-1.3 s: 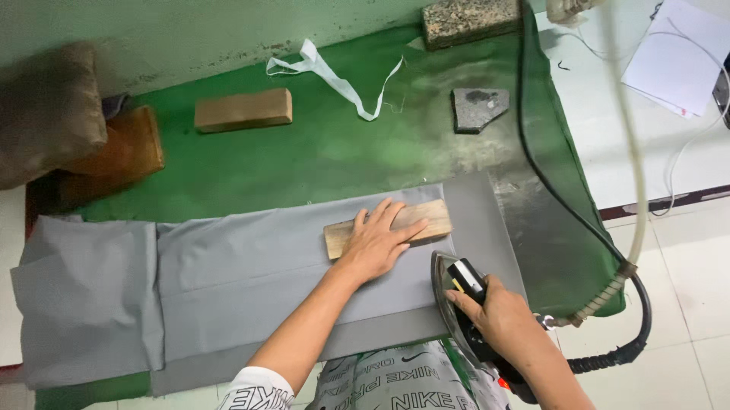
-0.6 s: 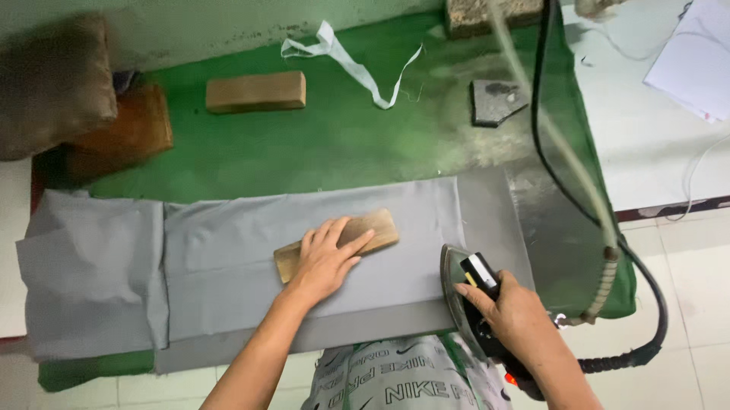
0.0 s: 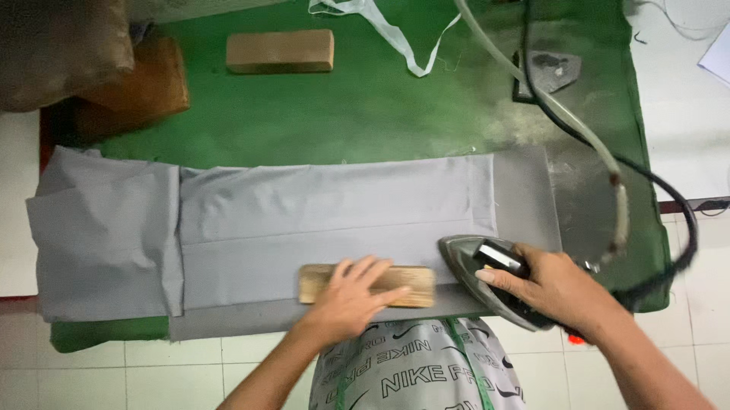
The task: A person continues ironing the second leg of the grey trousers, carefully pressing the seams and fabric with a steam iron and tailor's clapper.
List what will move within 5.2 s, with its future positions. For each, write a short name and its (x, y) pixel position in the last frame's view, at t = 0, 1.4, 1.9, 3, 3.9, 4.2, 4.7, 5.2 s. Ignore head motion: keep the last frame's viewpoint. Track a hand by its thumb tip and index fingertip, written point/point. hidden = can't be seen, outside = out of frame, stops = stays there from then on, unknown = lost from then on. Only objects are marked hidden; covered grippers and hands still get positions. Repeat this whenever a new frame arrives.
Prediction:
black steam iron: (508, 282) (538, 280) (610, 227) (536, 35) stops
light wooden tailor's clapper: (367, 286) (394, 272) (472, 269) (458, 225) (368, 106) stops
grey trousers: (257, 233) (257, 233) (257, 233) (257, 233) (246, 245) (246, 243) (233, 244) (243, 278)
left hand: (382, 308)/(408, 295) (411, 298)/(413, 252) (489, 300)/(498, 254) (479, 243)/(479, 220) (147, 324)/(159, 327) (138, 304)/(147, 314) (82, 293)/(98, 290) (124, 351)/(120, 352)
right hand: (483, 278)/(499, 271) (525, 295)/(521, 282) (606, 191)/(633, 215) (567, 118)/(568, 108) (489, 219)/(504, 233) (499, 213)/(507, 223) (488, 210)/(497, 221) (524, 248)/(533, 260)

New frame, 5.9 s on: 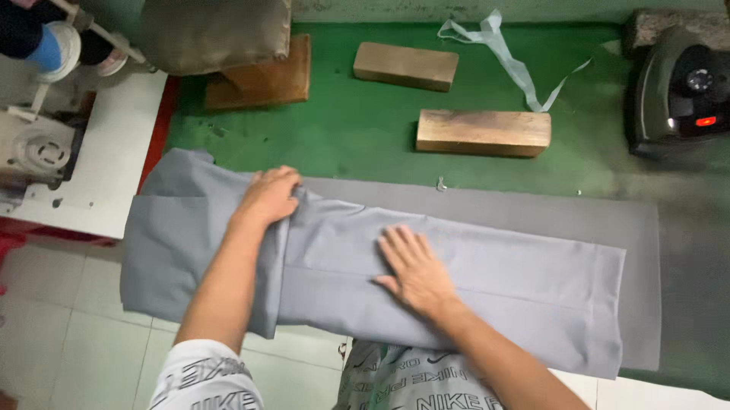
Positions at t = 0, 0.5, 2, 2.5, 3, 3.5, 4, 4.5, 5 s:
grey trousers: (348, 264) (347, 264) (337, 266) (334, 269) (341, 270) (340, 262) (347, 265) stops
left hand: (297, 204)/(302, 190) (297, 210)/(297, 214) (326, 334)/(325, 335) (318, 331)/(318, 353) (315, 208)/(311, 203) (295, 198)/(293, 190) (315, 274)/(299, 241) (363, 231)/(354, 199) (519, 308)/(518, 268)
right hand: (375, 284)/(380, 245) (362, 279)/(376, 231) (328, 218)/(333, 204) (345, 213)/(341, 200) (330, 274)/(327, 239) (330, 271)/(328, 235) (501, 288)/(529, 250) (523, 289)/(564, 253) (554, 287)/(603, 252)

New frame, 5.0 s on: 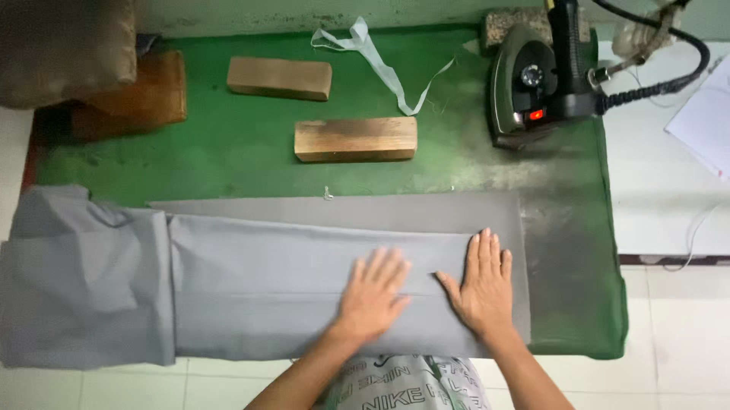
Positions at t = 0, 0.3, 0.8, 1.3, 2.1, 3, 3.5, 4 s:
black steam iron: (538, 85) (538, 85) (544, 143) (492, 322) (496, 235) (496, 289) (406, 292) (372, 260)
left hand: (411, 303)/(409, 266) (478, 340)/(486, 302) (485, 322)/(488, 294) (433, 272)/(434, 238) (477, 389)/(492, 340) (399, 317)/(384, 263) (284, 304)/(259, 260) (260, 281)/(244, 277)
right hand: (439, 280)/(477, 242) (563, 85)/(599, 48) (545, 88)/(553, 117) (476, 284)/(496, 306) (488, 191)/(505, 218) (462, 278)/(493, 288) (347, 341)/(367, 312) (313, 280)/(330, 260)

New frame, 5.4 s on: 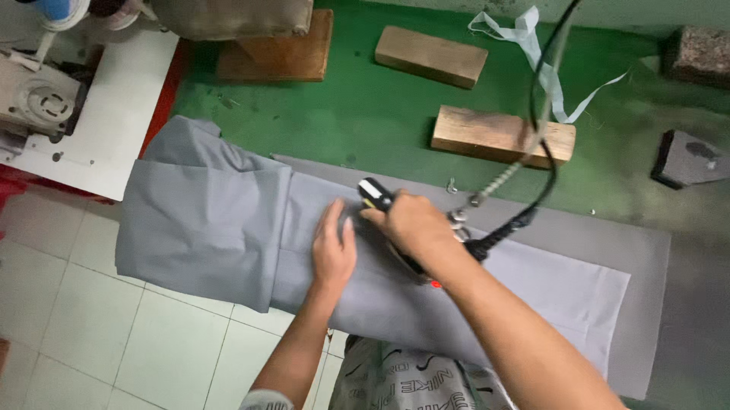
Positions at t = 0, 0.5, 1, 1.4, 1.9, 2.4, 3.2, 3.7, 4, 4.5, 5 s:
black steam iron: (413, 233) (465, 246) (398, 217) (376, 215) (489, 245) (501, 242) (508, 275) (536, 286) (586, 275) (596, 275) (481, 267)
light wooden tailor's clapper: (502, 137) (502, 137) (502, 137) (502, 137) (504, 138) (436, 115) (383, 206) (392, 217) (422, 227) (394, 209) (371, 201)
left hand: (347, 225)/(339, 206) (369, 219)/(355, 189) (336, 211)/(328, 183) (328, 211)/(314, 178) (464, 165)/(468, 119) (433, 155)/(421, 113) (382, 239)/(396, 196) (394, 250)/(408, 206) (429, 259)/(437, 215) (399, 238)/(401, 196) (380, 225)/(372, 183)
right hand: (369, 217)/(398, 217) (412, 234)/(451, 232) (346, 207)/(376, 210) (335, 197)/(363, 200) (445, 236)/(469, 232) (459, 233)/(477, 224) (466, 234)/(499, 248) (499, 268)/(518, 266) (569, 275)/(578, 266) (566, 292)/(580, 282) (423, 257)/(454, 264)

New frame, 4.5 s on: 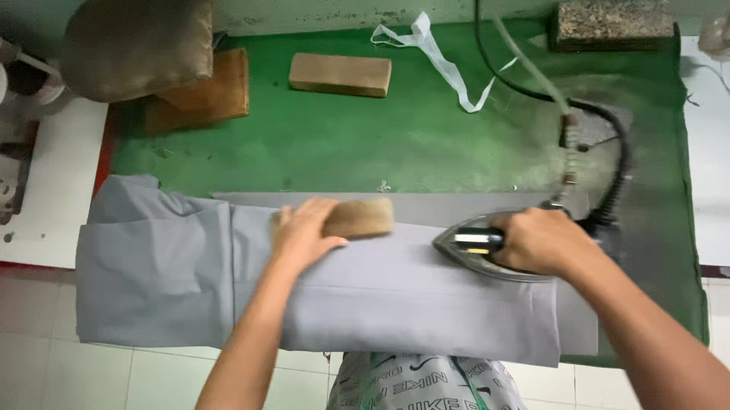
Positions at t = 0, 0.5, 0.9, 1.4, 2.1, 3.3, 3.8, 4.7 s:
black steam iron: (516, 244) (411, 259) (503, 276) (543, 257) (504, 251) (468, 236) (500, 262) (609, 297)
light wooden tailor's clapper: (333, 221) (310, 218) (321, 219) (371, 233) (331, 228) (328, 226) (331, 226) (470, 235)
left hand: (343, 247)/(338, 207) (324, 239)/(308, 200) (331, 245)/(319, 207) (378, 261)/(376, 219) (343, 253)/(334, 211) (343, 250)/(332, 209) (343, 251)/(332, 211) (473, 263)/(474, 218)
right hand: (493, 266)/(506, 254) (352, 262)/(389, 262) (449, 268)/(482, 268) (506, 259)/(516, 246) (472, 269)/(480, 261) (437, 236)/(444, 231) (480, 249)/(489, 248) (592, 279)/(613, 286)

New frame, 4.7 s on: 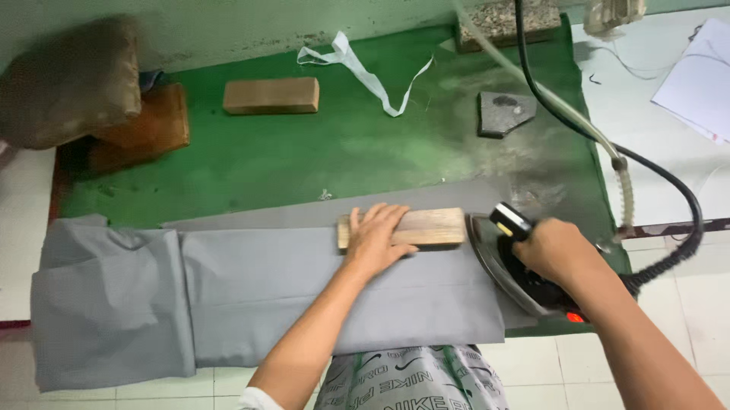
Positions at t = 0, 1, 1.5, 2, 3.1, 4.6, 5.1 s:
black steam iron: (530, 268) (344, 289) (385, 276) (479, 248) (490, 300) (555, 154) (507, 74)
light wooden tailor's clapper: (401, 229) (234, 245) (239, 248) (347, 254) (441, 214) (441, 234) (441, 214)
left hand: (412, 256)/(408, 213) (253, 258)/(220, 239) (258, 262)/(229, 237) (358, 280)/(360, 238) (452, 241)/(452, 199) (459, 258)/(450, 218) (465, 231)/(440, 199)
right hand: (512, 254)/(535, 258) (289, 333)/(331, 302) (356, 265)/(367, 271) (452, 235)/(473, 225) (461, 318)/(471, 300) (534, 124)/(547, 141) (506, 15)/(512, 41)

